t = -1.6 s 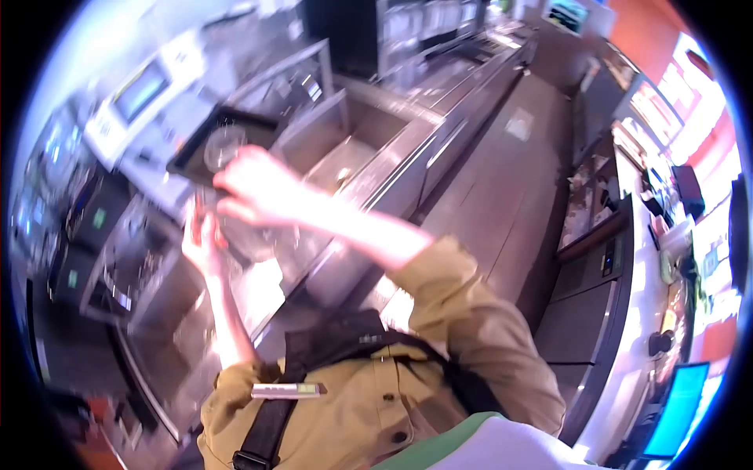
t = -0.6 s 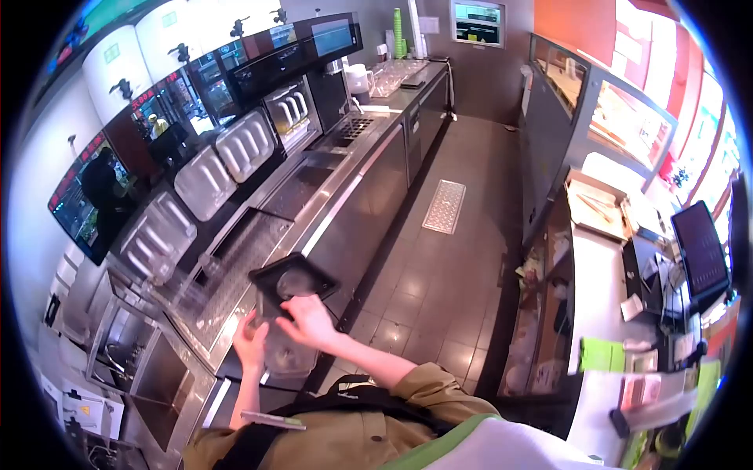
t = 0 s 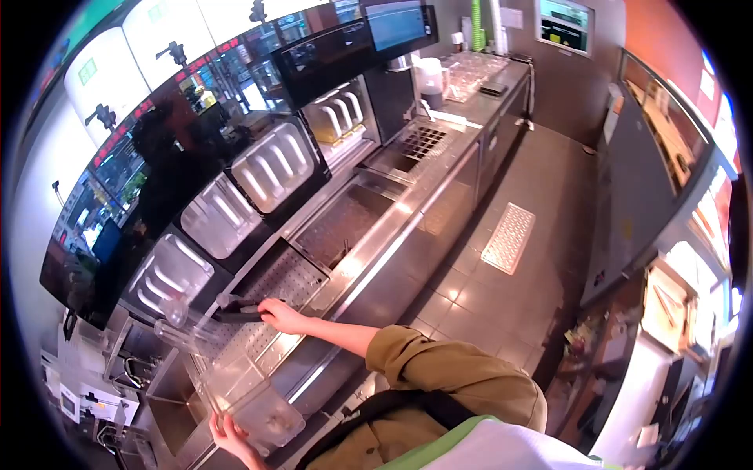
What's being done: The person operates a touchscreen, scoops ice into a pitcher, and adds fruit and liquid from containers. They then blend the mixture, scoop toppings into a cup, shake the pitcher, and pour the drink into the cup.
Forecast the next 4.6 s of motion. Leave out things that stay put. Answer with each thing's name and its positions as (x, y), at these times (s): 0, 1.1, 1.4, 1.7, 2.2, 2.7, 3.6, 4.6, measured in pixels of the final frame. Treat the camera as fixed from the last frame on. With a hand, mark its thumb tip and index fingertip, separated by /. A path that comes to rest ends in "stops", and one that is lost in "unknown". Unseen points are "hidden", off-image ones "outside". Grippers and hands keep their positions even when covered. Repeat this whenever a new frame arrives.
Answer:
clear square blender jar: (253, 411) (412, 112) (407, 110) (407, 112) stops
black square blender lid: (239, 311) (286, 304) stops
clear shaker cup: (191, 338) hidden hidden hidden hidden hidden (228, 330) (328, 267)
left hand: (224, 415)/(213, 408) (411, 103)/(405, 108) (412, 108)/(405, 111) (410, 113)/(404, 115) (424, 175)/(420, 173) (466, 428)/(469, 433) (218, 329)/(225, 336) (369, 269)/(348, 301)
right hand: (263, 320)/(261, 314) (453, 55)/(452, 46) (428, 35)/(429, 28) (445, 42)/(445, 38) (459, 139)/(451, 135) (263, 256)/(252, 257) (268, 271)/(267, 252) (340, 251)/(338, 248)

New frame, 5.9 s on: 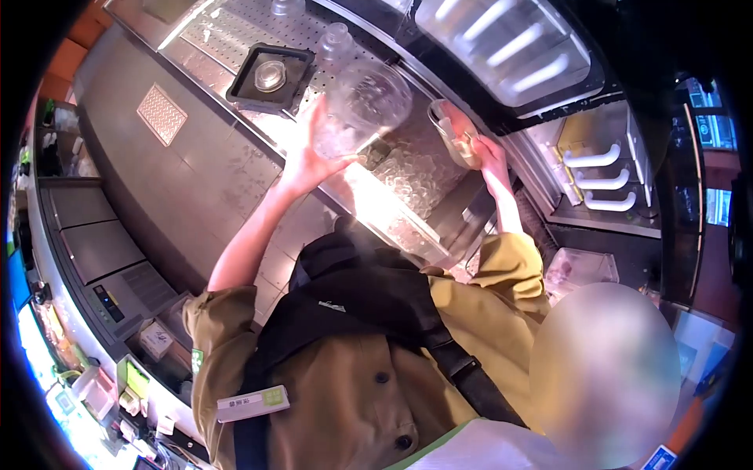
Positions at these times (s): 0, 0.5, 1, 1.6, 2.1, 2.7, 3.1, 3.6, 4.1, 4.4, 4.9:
clear square blender jar: (579, 273) (579, 273) (581, 287) (569, 418) (591, 397) (599, 396) stops
clear shaker cup: (359, 108) (322, 247) (436, 376) (554, 396) (592, 382) (610, 381) (606, 373) (603, 369) stops
metal ice scoop: (455, 133) (409, 178) hidden hidden hidden hidden hidden hidden hidden hidden hidden
clear container lid: hidden hidden hidden (602, 354) (602, 354) (600, 351) (621, 350) stops
black tongs: hidden hidden hidden hidden hidden (597, 363) (597, 363) (596, 355) (612, 369) (606, 360) (606, 358)
left hand: (351, 156)/(319, 98) (340, 264)/(283, 218) (430, 378)/(416, 357) (545, 402)/(552, 388) (584, 384)/(590, 376) (598, 386)/(605, 383) (594, 381)/(603, 375) (591, 376)/(604, 369) (592, 374)/(606, 365) stops
right hand: (475, 140)/(468, 140) (454, 177)/(468, 173) (574, 312)/(571, 312) (575, 445)/(570, 441) (592, 411)/(591, 407) (599, 350)/(601, 346) (614, 347)/(617, 344) (595, 358)/(594, 356) (610, 379)/(609, 374) (606, 367)/(608, 364) (608, 367)/(610, 363)

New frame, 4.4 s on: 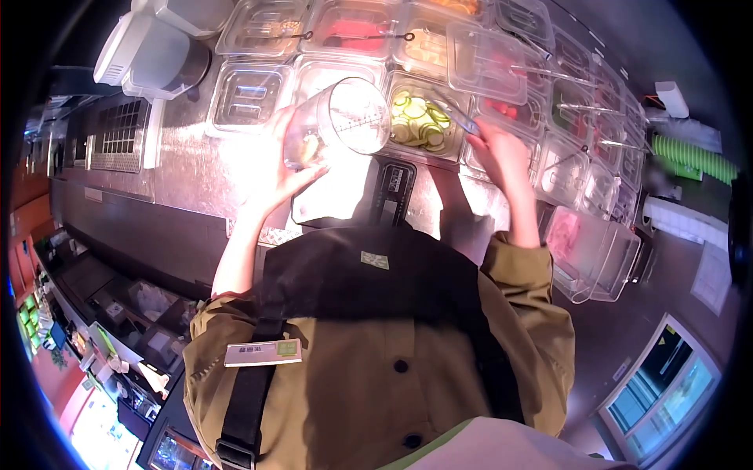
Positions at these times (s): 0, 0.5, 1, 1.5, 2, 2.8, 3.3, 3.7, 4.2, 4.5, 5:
clear shaker cup: (338, 123) (329, 119) (334, 126) (313, 131) (187, 227) (106, 199) (81, 190) (94, 192) stops
black tongs: (453, 114) (447, 109) (432, 143) (465, 125) (438, 146) hidden hidden hidden hidden hidden hidden
white plastic muddler: (153, 133) (153, 133) (153, 133) (153, 133) (146, 141) (136, 155) (54, 190) (52, 203) (62, 202) (66, 199) (69, 196)
left hand: (323, 166)/(290, 107) (308, 163)/(284, 110) (324, 164)/(284, 112) (322, 153)/(275, 109) (237, 221)/(185, 229) (126, 204)/(104, 201) (89, 207)/(69, 178) (94, 193)/(80, 168) stops
right hand: (471, 137)/(478, 125) (472, 131)/(475, 116) (480, 185)/(479, 161) (489, 160)/(494, 140) (474, 65)/(471, 55) (142, 160)/(139, 157) unknown

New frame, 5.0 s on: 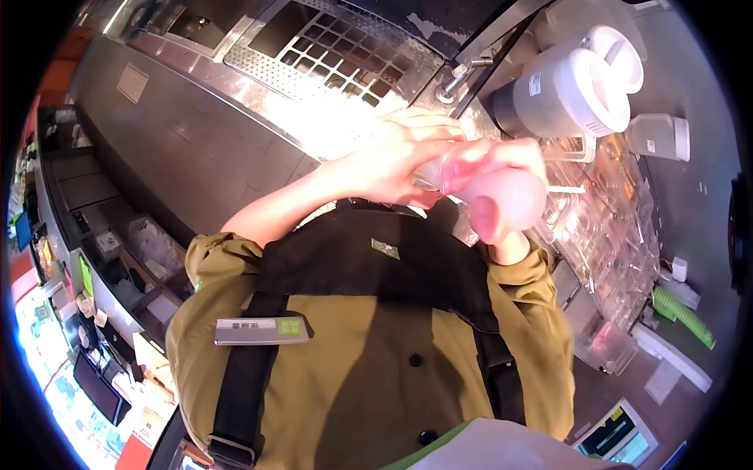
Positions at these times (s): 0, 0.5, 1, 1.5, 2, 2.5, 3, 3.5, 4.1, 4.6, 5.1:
white plastic muddler: (488, 188) (465, 161) (461, 169) (411, 198) (522, 213) (473, 181) (549, 198) (556, 204) (622, 392) (586, 314) (614, 286)
left hand: (434, 191)/(463, 146) (429, 196)/(462, 150) (427, 195)/(457, 147) (428, 191)/(454, 142) (431, 193)/(458, 149) (431, 184)/(457, 143) (433, 186)/(457, 149) (432, 189)/(452, 151) (431, 187)/(453, 147) (431, 198)/(455, 153) (437, 192)/(443, 161)
right hand: (461, 187)/(472, 161) (472, 186)/(488, 145) (433, 199)/(438, 159) (534, 208)/(477, 180) (488, 196)/(496, 169) (448, 185)/(451, 160) (453, 202)/(480, 173) (481, 210)/(496, 153) (576, 284)/(578, 188) (558, 219)/(541, 164) (507, 225)/(524, 194)

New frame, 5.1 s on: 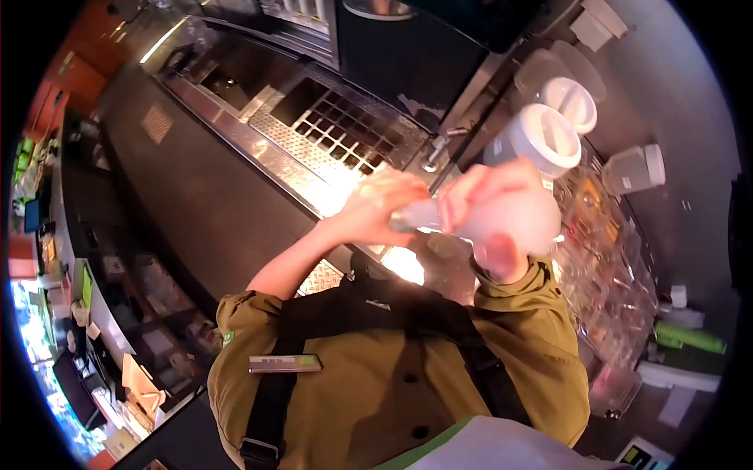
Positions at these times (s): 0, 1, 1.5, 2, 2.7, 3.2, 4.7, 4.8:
clear shaker cup: (401, 221) (400, 218) (395, 219) (391, 204) (360, 52) (363, 53) (372, 82) (371, 82)
white plastic muddler: (488, 219) (455, 203) (439, 207) (546, 202) (435, 170) (436, 183) stops
left hand: (409, 231)/(412, 206) (407, 230)/(421, 195) (405, 228)/(419, 192) (405, 253)/(375, 185) (384, 42)/outside (379, 50)/(389, 4) (387, 93)/(351, 45) (387, 93)/(350, 44)
right hand: (437, 222)/(448, 202) (434, 207)/(432, 188) (409, 204)/(424, 172) (592, 217)/(586, 182) (416, 201)/(410, 180) outside (431, 268)/(441, 264) (430, 276)/(440, 272)

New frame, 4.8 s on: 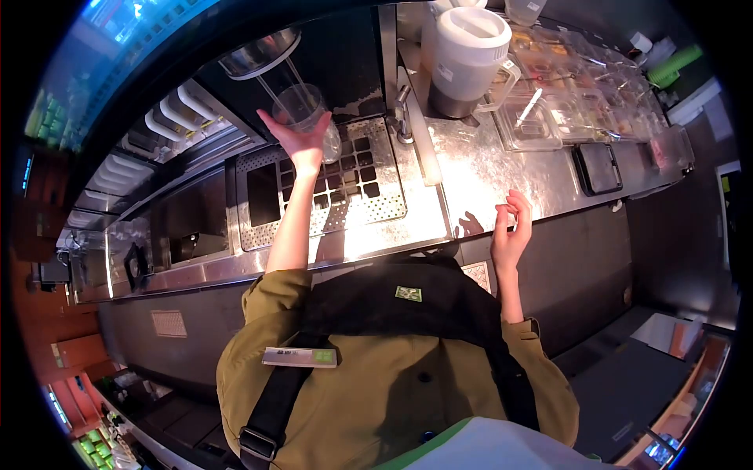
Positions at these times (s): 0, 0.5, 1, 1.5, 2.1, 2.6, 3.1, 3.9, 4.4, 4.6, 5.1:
clear square blender jar: (668, 150) (668, 150) (668, 150) (678, 147) (665, 157) (667, 146) (670, 140) stops
clear container lid: hidden hidden hidden hidden (654, 126) (653, 98) stops
left hand: (328, 116)/(261, 111) (389, 164)/(393, 159) (618, 294)/(612, 293) (679, 170)/(674, 165) (681, 187)/(681, 184) (684, 168)/(683, 165) (685, 156)/(684, 154) stops
right hand: (504, 207)/(509, 198) (574, 240)/(581, 233) (648, 316)/(650, 314) (690, 201)/(690, 199) (652, 130)/(650, 125) (655, 108)/(655, 103) (662, 134)/(660, 132) (668, 131)/(666, 131) (679, 133)/(677, 131) (668, 132)/(666, 128) (662, 136)/(659, 136)

